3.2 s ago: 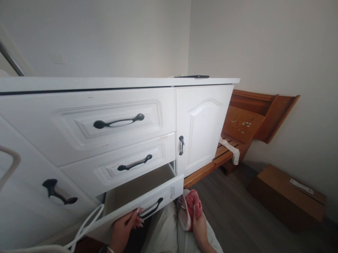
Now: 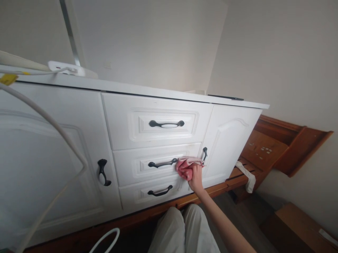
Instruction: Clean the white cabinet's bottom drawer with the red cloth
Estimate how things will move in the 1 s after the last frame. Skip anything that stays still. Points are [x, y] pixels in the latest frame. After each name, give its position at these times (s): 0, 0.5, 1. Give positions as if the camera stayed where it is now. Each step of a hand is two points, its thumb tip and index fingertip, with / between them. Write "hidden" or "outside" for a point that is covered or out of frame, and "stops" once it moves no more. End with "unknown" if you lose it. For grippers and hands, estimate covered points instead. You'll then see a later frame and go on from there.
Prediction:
red cloth: [187, 167] [188, 239] [192, 228]
right hand: [187, 173]/[187, 169] [198, 238]/[193, 234] [202, 227]/[193, 226]

